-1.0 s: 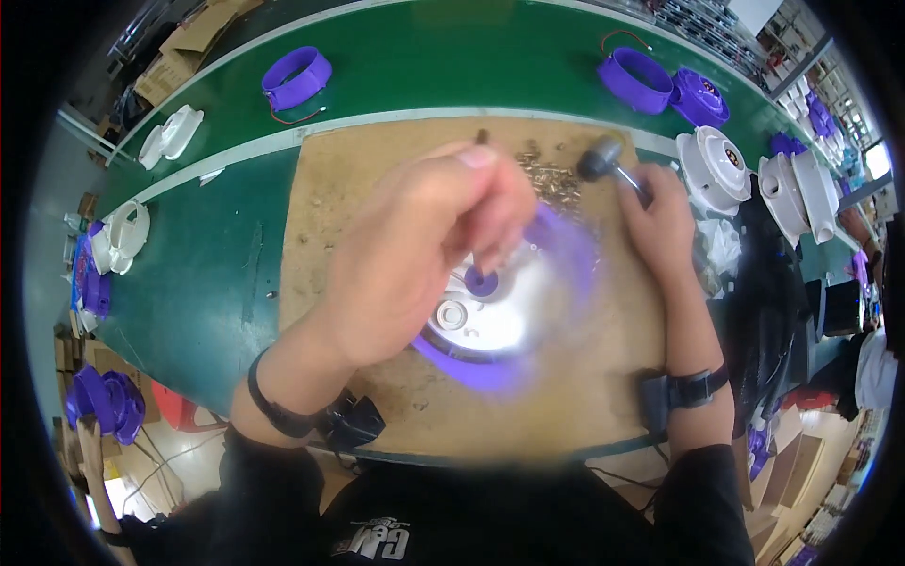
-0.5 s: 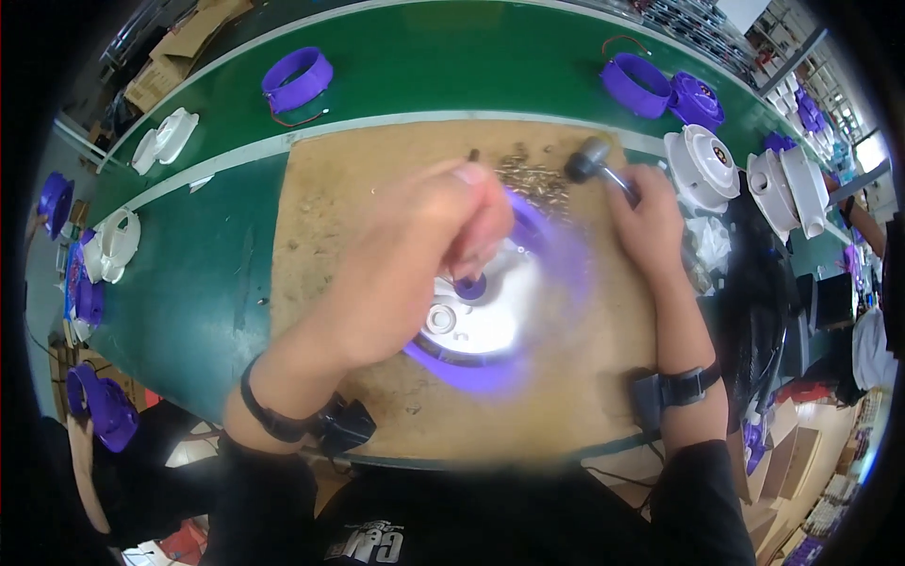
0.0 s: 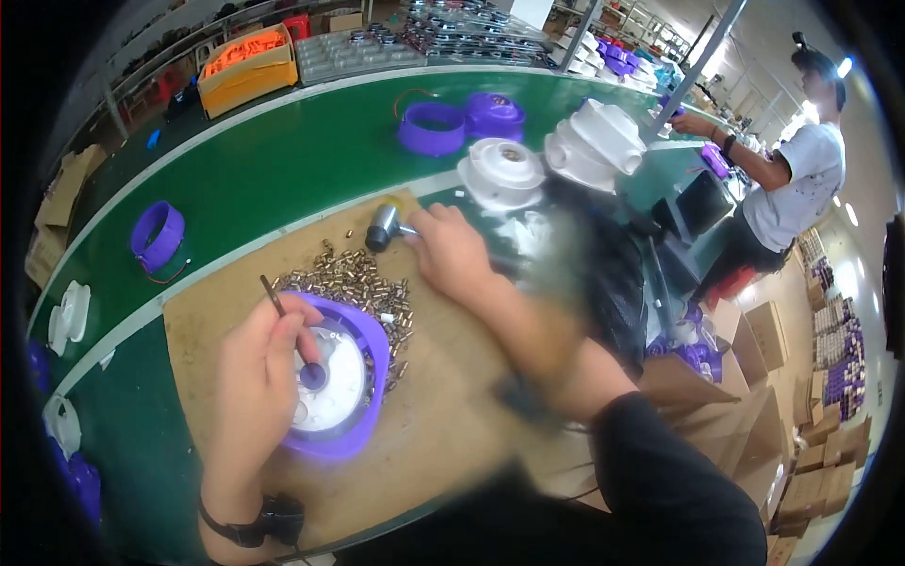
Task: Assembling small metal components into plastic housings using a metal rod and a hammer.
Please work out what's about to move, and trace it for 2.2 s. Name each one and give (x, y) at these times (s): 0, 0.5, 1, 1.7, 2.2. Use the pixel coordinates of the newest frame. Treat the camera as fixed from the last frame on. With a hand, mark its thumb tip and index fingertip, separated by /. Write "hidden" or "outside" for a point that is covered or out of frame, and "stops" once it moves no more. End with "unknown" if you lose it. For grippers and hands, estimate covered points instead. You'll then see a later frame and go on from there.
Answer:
steel hammer with yellow tip: (387, 228) (328, 220) (260, 73) (233, 260) (111, 134)
thin metal rod: (277, 304) (291, 279) (287, 280) (243, 306) (219, 320)
left hand: (288, 311)/(308, 324) (299, 310)/(313, 320) (290, 314)/(302, 327) (258, 337)/(270, 350) (231, 357)/(244, 366)
right hand: (409, 241)/(418, 228) (362, 221)/(395, 238) (266, 185)/(329, 204) (235, 251)/(293, 241) (138, 255)/(182, 233)

